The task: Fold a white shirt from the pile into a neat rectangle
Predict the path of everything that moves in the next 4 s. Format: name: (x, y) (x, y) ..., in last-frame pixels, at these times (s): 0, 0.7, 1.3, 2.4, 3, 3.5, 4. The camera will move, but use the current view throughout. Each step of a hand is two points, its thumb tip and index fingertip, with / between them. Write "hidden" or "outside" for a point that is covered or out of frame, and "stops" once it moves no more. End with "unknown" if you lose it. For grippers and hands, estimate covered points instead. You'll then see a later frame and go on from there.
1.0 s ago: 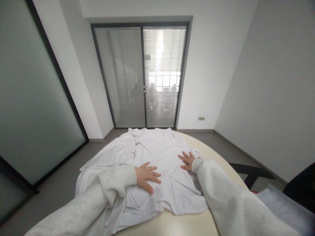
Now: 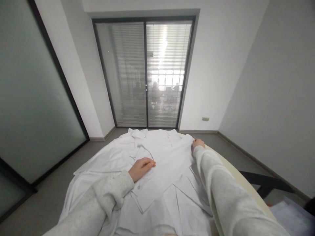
left hand: (153, 163)/(156, 166) (155, 172)/(158, 166) (155, 173)/(157, 163) (147, 170)/(148, 158) (144, 151)/(144, 146) (144, 141)/(141, 142) unknown

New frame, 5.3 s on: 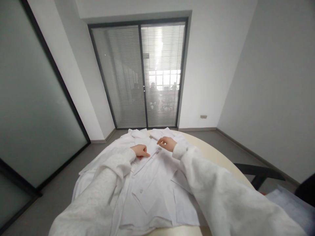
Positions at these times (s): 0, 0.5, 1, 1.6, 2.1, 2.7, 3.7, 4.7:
left hand: (151, 157)/(146, 154) (144, 172)/(137, 168) (149, 183)/(139, 179) (174, 184)/(165, 185) (173, 185)/(176, 185) (172, 189)/(176, 185) (168, 180)/(171, 168) (171, 200)/(179, 192)
right hand: (160, 144)/(158, 144) (158, 141)/(158, 140) (161, 141)/(162, 136) (164, 138)/(167, 136) (164, 142)/(166, 138) (164, 143)/(163, 137) (162, 150)/(161, 145) (163, 138)/(159, 136)

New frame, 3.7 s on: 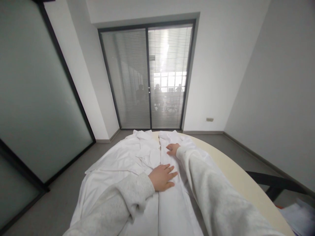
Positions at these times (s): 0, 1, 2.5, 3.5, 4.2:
left hand: (175, 186)/(178, 173) (179, 208)/(187, 199) (180, 207)/(187, 202) (179, 195)/(184, 187) (179, 200)/(186, 183)
right hand: (168, 153)/(166, 148) (168, 140)/(165, 138) (162, 148)/(159, 145) (166, 153)/(166, 146) (169, 154)/(171, 148)

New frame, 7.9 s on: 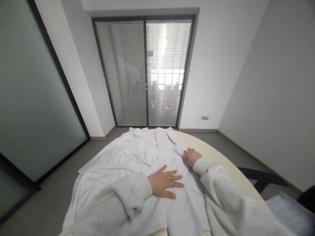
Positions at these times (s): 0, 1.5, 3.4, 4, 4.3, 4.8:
right hand: (186, 158)/(185, 156) (175, 143)/(175, 139) unknown

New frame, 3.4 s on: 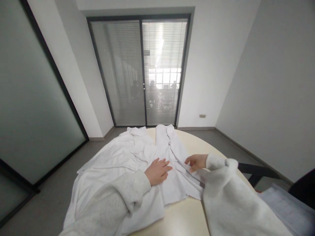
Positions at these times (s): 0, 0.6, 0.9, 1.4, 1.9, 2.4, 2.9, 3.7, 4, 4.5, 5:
white button-up shirt: (174, 161) (173, 161) (174, 161) (174, 161) (173, 158) (174, 158) (174, 159) (174, 160) (175, 161) (178, 173) (178, 172)
left hand: (167, 175)/(173, 169) (167, 176)/(173, 170) (172, 179)/(174, 174) (173, 188)/(178, 174) (176, 193)/(180, 176) (170, 179)/(169, 179) (165, 178)/(168, 177) (174, 187)/(179, 174) (172, 196)/(180, 185) (173, 193)/(181, 180) (174, 197)/(183, 187)

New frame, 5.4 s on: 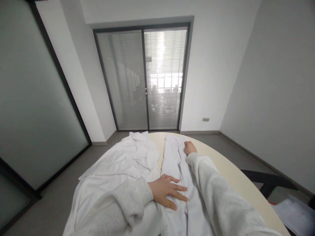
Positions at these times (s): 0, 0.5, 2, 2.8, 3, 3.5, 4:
white button-up shirt: (181, 180) (181, 178) hidden (178, 178) (178, 178) (177, 179) (175, 176)
left hand: (178, 212)/(189, 200) (178, 210)/(188, 199) (175, 175)/(178, 171) (165, 154)/(165, 150) (163, 155)/(165, 151) (162, 150)/(162, 148) (161, 148)/(162, 143)

